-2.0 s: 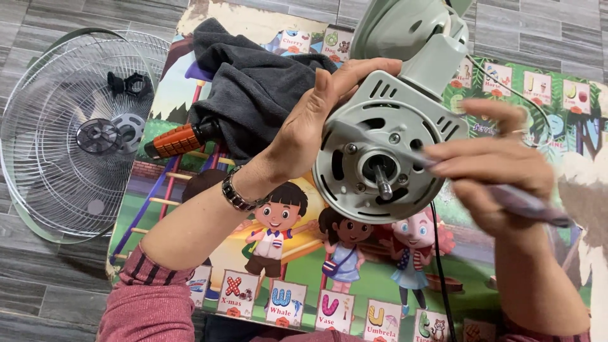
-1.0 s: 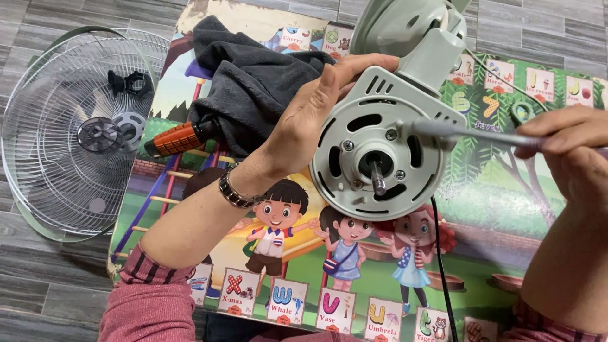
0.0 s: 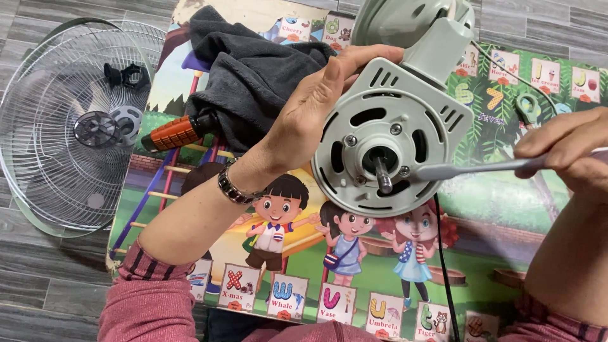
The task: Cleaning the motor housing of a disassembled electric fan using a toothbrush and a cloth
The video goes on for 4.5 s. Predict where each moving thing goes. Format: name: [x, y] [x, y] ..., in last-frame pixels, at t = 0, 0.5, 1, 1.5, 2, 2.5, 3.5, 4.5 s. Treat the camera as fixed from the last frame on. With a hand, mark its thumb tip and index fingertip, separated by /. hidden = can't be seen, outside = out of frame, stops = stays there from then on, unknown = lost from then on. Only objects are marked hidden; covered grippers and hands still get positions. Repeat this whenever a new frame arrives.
pink and gray toothbrush: [518, 165] [507, 181] [504, 192] [498, 189] outside [406, 119] [253, 141] [269, 141]
pale green fan body with motor housing: [405, 95] [404, 95] [401, 92] [412, 94] [415, 95] [416, 89] [407, 99] [405, 97]
left hand: [337, 66]/[396, 56] [338, 65]/[397, 55] [334, 63]/[396, 51] [342, 64]/[396, 58] [356, 76]/[397, 49] [371, 103]/[407, 73] [300, 149]/[263, 152] [303, 135]/[273, 140]
right hand: [556, 170]/[542, 168] [538, 188]/[523, 186] [526, 201]/[506, 199] [495, 199]/[477, 197] outside [389, 180]/[392, 119] [413, 118]/[391, 93] [417, 120]/[404, 66]

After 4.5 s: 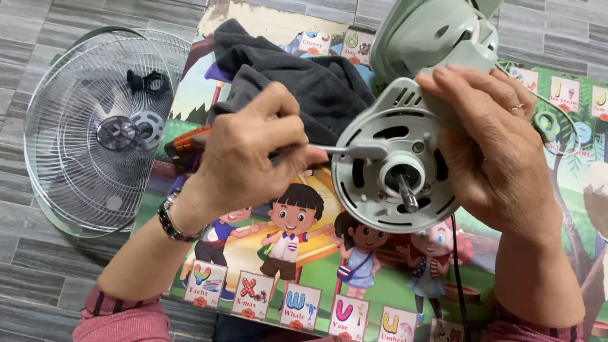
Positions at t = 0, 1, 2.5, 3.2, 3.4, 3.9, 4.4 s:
pink and gray toothbrush: [290, 148] [308, 115] [325, 125] [296, 109] [341, 119] [308, 106] [295, 123]
pale green fan body with motor housing: [427, 109] [431, 109] [431, 109] [443, 102] [446, 98] [447, 95] [439, 91]
left hand: [323, 143]/[293, 147] [356, 109]/[321, 120] [376, 118]/[332, 136] [345, 104]/[306, 116] [399, 113]/[352, 125] [366, 113]/[320, 120] [337, 125]/[293, 125]
right hand: [438, 132]/[429, 79] [452, 124]/[450, 73] [455, 123]/[462, 64] [476, 127]/[496, 49] [494, 125]/[513, 41] [501, 130]/[522, 45] [489, 123]/[508, 44]

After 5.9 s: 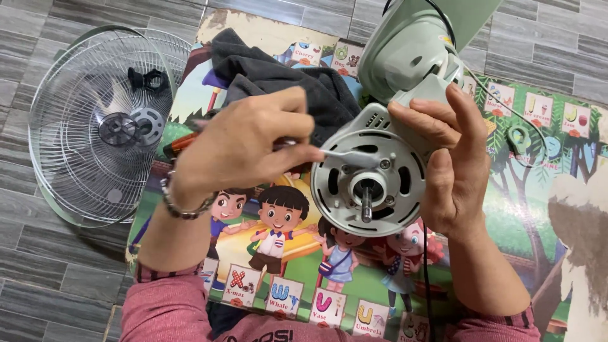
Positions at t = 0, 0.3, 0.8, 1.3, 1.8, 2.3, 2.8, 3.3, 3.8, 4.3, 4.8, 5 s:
pink and gray toothbrush: [285, 143] [275, 143] [264, 127] [274, 134] [258, 148] [296, 140] [302, 147] [290, 142] [365, 43] [399, 54] [391, 53] [391, 52]
left hand: [323, 149]/[288, 144] [309, 153]/[277, 147] [300, 144]/[274, 140] [301, 152]/[279, 146] [291, 162]/[264, 152] [332, 147]/[300, 141] [340, 155]/[306, 150] [339, 152]/[303, 151] [406, 19]/[395, 10] [381, 19]/[389, 23] [388, 18]/[384, 25] [386, 17]/[381, 27]
right hand: [435, 147]/[450, 91] [431, 147]/[447, 91] [431, 144]/[445, 89] [429, 143]/[444, 88] [430, 143]/[445, 89] [431, 142]/[446, 89] [434, 143]/[444, 90] [434, 142]/[444, 88] [418, 143]/[401, 125] [416, 146]/[403, 144] stops

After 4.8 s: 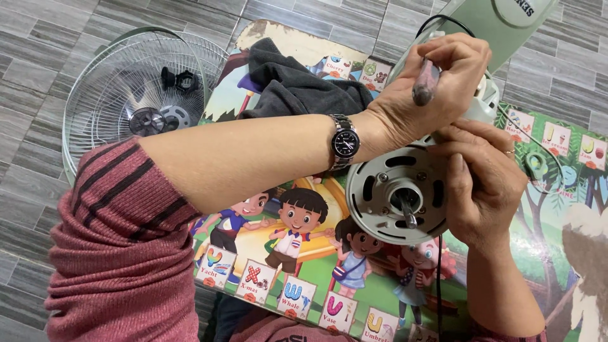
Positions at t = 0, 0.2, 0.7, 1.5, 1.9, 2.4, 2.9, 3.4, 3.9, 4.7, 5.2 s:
pink and gray toothbrush: [429, 68] [429, 67] [399, 53] [463, 172] [472, 147] [480, 124] [587, 162] [549, 203] [540, 214] [590, 180] [557, 198]
left hand: [431, 35]/[425, 40] [429, 33]/[421, 42] [438, 60]/[411, 73] [415, 183]/[417, 175] [415, 160]/[444, 103] [416, 154]/[441, 119] [413, 153]/[442, 122] [414, 147]/[437, 127] [406, 148]/[426, 130] stops
right hand: [450, 160]/[434, 156] [450, 160]/[435, 155] [443, 162]/[429, 152] [484, 181]/[486, 156] unknown

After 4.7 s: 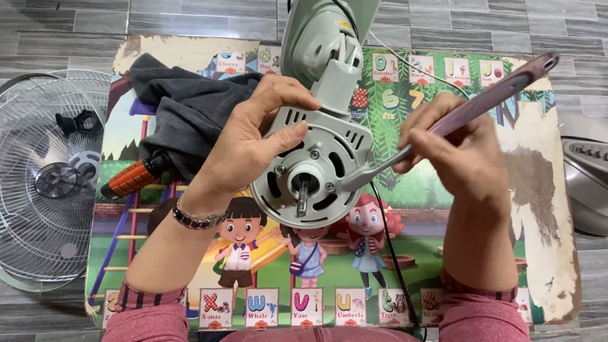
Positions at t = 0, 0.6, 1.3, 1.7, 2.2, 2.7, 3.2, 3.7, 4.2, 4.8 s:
pink and gray toothbrush: [456, 120] [440, 142] [468, 66] [395, 49] [421, 42] [536, 157] [416, 119] [482, 93] [388, 16] [385, 21]
left hand: [306, 131]/[315, 111] [305, 132]/[313, 113] [304, 139]/[312, 117] [305, 141]/[313, 122] [304, 142]/[313, 121] [305, 139]/[311, 121] [313, 145]/[318, 120] stops
right hand: [416, 142]/[417, 133] [402, 164]/[403, 155] [454, 49]/[457, 24] [384, 29]/[392, 17] [401, 25]/[408, 13] [566, 128]/[564, 137] [394, 130]/[382, 86] [522, 55]/[477, 89] [451, 14]/[430, 19] [445, 16]/[425, 27]

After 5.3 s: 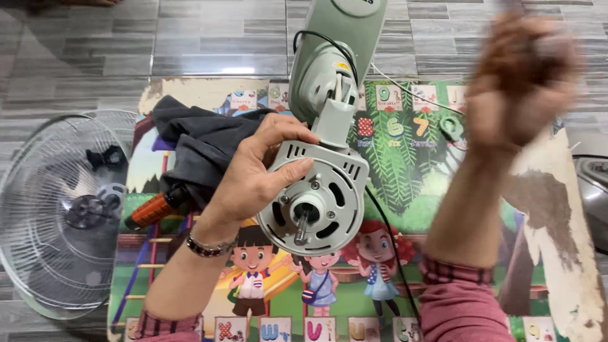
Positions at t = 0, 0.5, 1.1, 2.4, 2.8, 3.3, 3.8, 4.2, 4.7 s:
pink and gray toothbrush: [532, 43] [429, 99] [320, 158] [358, 123] [360, 122] [479, 143] [461, 119] [454, 104] [434, 158]
left hand: [309, 167]/[313, 144] [308, 163]/[314, 144] [309, 177]/[315, 119] [320, 175]/[318, 144] [320, 172]/[323, 119] [325, 187]/[326, 118] [320, 185]/[323, 116] [321, 194]/[326, 117] [323, 196]/[322, 111]

